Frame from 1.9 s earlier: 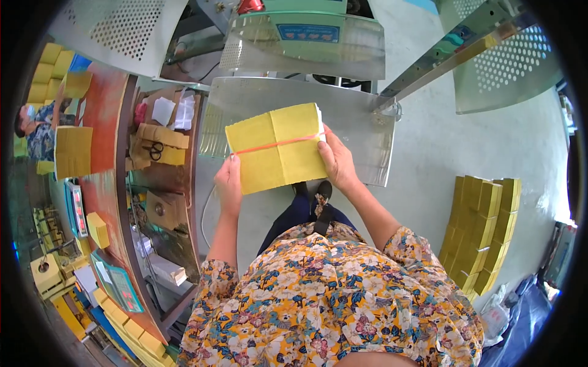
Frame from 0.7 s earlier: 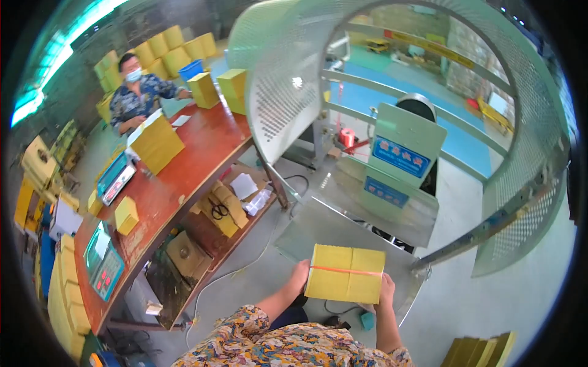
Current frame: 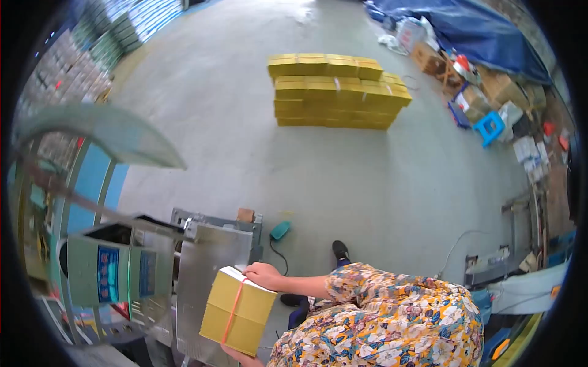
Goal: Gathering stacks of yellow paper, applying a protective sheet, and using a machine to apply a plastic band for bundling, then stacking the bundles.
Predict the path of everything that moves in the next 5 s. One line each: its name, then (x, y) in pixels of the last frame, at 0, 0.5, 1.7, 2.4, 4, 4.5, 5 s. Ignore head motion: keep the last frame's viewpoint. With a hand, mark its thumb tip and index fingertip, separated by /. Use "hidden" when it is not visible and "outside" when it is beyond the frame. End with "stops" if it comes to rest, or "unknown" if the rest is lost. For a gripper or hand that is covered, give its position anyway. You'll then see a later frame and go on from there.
banded yellow paper bundle: (238, 310) (344, 206) (400, 77) (384, 82) hidden hidden hidden
left hand: (225, 339)/(226, 330) (334, 206)/(334, 203) (395, 67)/(390, 70) (381, 79)/(372, 74) (422, 252)/(421, 262) (434, 339)/(432, 339) unknown
right hand: (246, 276)/(245, 275) (362, 189)/(355, 190) (414, 80)/(409, 82) (395, 84)/(392, 86) (337, 208)/(334, 210) (302, 317)/(303, 317) outside

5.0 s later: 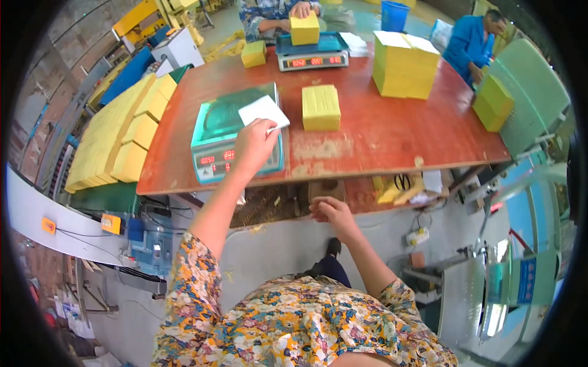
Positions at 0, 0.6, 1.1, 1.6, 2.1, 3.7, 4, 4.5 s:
white protective sheet: hidden hidden hidden hidden (263, 111) (264, 111) (270, 115) (277, 95)
spare white sheets: (264, 114) (260, 120) (255, 116) (252, 115) (252, 120) (252, 123) (251, 121) (305, 98)
left hand: (275, 130)/(273, 125) (261, 107)/(262, 116) (256, 101)/(259, 113) (256, 101)/(260, 113) (257, 107)/(262, 109) (255, 117)/(261, 119) (262, 120)/(265, 120) (250, 117)/(253, 111)
right hand: (321, 202)/(313, 199) (276, 113)/(272, 117) (267, 112)/(267, 115) (267, 112)/(267, 114) (268, 111)/(268, 114) (266, 116)/(269, 107) (274, 118)/(279, 117) (291, 104)/(295, 107)

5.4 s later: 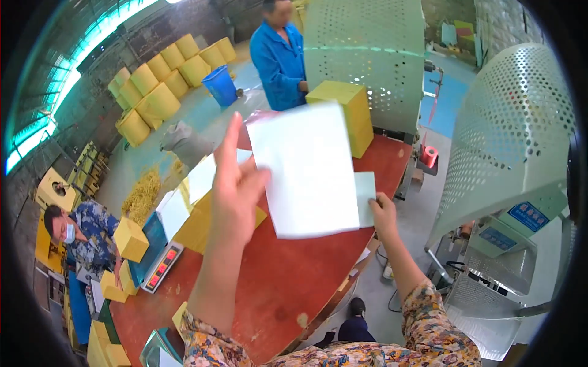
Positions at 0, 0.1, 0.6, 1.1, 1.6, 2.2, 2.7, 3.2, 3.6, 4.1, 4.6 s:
yellow paper stack: (349, 114) (349, 114) (349, 114) (349, 114) (342, 122) (337, 145) (305, 303) (287, 289) (335, 325) (476, 332) (469, 331)
white protective sheet: (304, 171) (306, 118) (323, 89) (318, 97) (336, 97) (333, 120) (295, 305) (245, 283) (277, 334) hidden hidden
white protective sheet: (364, 199) (352, 184) (343, 190) (341, 194) (373, 158) (357, 175) (367, 309) (347, 315) (386, 353) (508, 346) (503, 336)
left hand: (263, 173)/(248, 128) (277, 123)/(276, 104) (308, 87)/(307, 84) (297, 96)/(276, 89) (334, 90)/(328, 83) (327, 118)/(327, 113) (283, 311)/(300, 289) (245, 301)/(238, 267) (289, 332)/(300, 317) (467, 324)/(471, 313) (457, 321)/(460, 318)
right hand: (370, 202)/(369, 200) (369, 189)/(367, 188) (360, 191)/(361, 189) (361, 193)/(358, 192) (381, 148)/(377, 147) (365, 166)/(359, 162) (361, 294)/(359, 305) (346, 307)/(342, 300) (392, 343)/(389, 337) (507, 340)/(505, 344) (502, 335)/(502, 330)

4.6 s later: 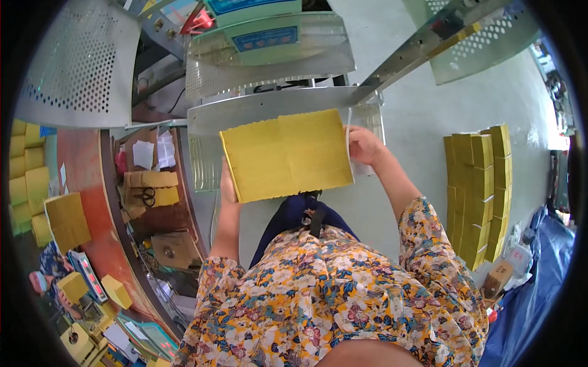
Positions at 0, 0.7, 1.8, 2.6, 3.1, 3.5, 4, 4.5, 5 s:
yellow paper stack: (287, 155) (288, 156) (284, 156) (284, 158) (291, 144) (300, 85) (299, 79) (298, 77) (303, 75)
white protective sheet: (351, 145) (348, 145) (337, 143) hidden hidden hidden hidden hidden hidden
left hand: (224, 159)/(242, 151) (224, 146)/(228, 130) (217, 154)/(234, 146) unknown
right hand: (347, 143)/(341, 137) (345, 148)/(341, 130) (341, 147)/(333, 135) (341, 143)/(335, 137) (345, 133)/(337, 121) (355, 80)/(346, 74) (356, 73)/(343, 65) (356, 69)/(341, 59) (355, 70)/(340, 61)

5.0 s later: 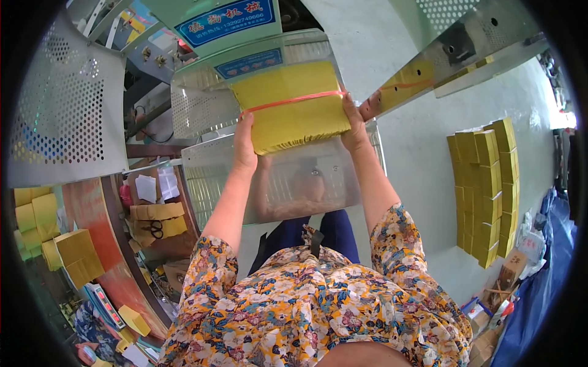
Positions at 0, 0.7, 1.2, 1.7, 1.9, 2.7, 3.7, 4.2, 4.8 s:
yellow paper stack: (292, 106) (292, 113) (285, 201) (289, 203) (289, 203) (288, 200) (359, 249) (442, 275) (494, 212)
white protective sheet: hidden hidden (336, 174) hidden hidden hidden (379, 221) (430, 277) hidden
left hand: (248, 114)/(258, 105) (244, 114)/(252, 104) (245, 199)/(253, 191) (255, 202)/(256, 197) (256, 206)/(253, 203) (238, 196)/(252, 193) (311, 206)/(318, 201) (432, 228)/(429, 228) (483, 178)/(478, 183)
right hand: (347, 95)/(330, 85) (342, 97)/(327, 86) (336, 182)/(330, 160) (345, 166)/(332, 169) (347, 162)/(332, 165) (330, 169)/(328, 164) (379, 229)/(375, 220) (438, 277)/(440, 272) (484, 225)/(481, 222)

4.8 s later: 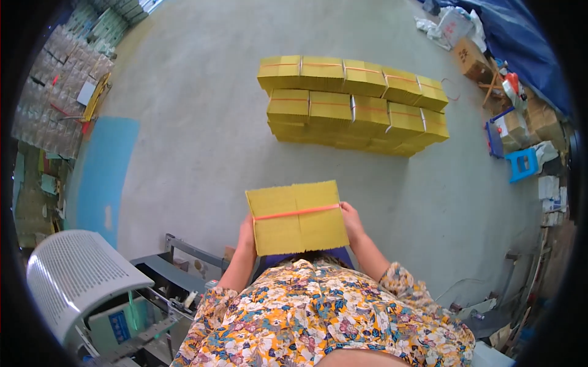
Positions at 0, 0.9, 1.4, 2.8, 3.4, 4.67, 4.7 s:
yellow paper stack: (297, 217) (281, 100) (273, 96) (279, 93) (279, 93) hidden hidden
left hand: (255, 210)/(267, 210) (257, 101)/(266, 108) (250, 99)/(259, 103) (247, 114)/(246, 123) (288, 254)/(294, 254) (382, 353)/(381, 349) (381, 363)/(380, 359)
right hand: (333, 206)/(329, 207) (308, 111)/(306, 113) (300, 108)/(298, 108) (320, 119)/(320, 121) (311, 159)/(312, 161) (289, 327)/(291, 324) (298, 334)/(299, 331)

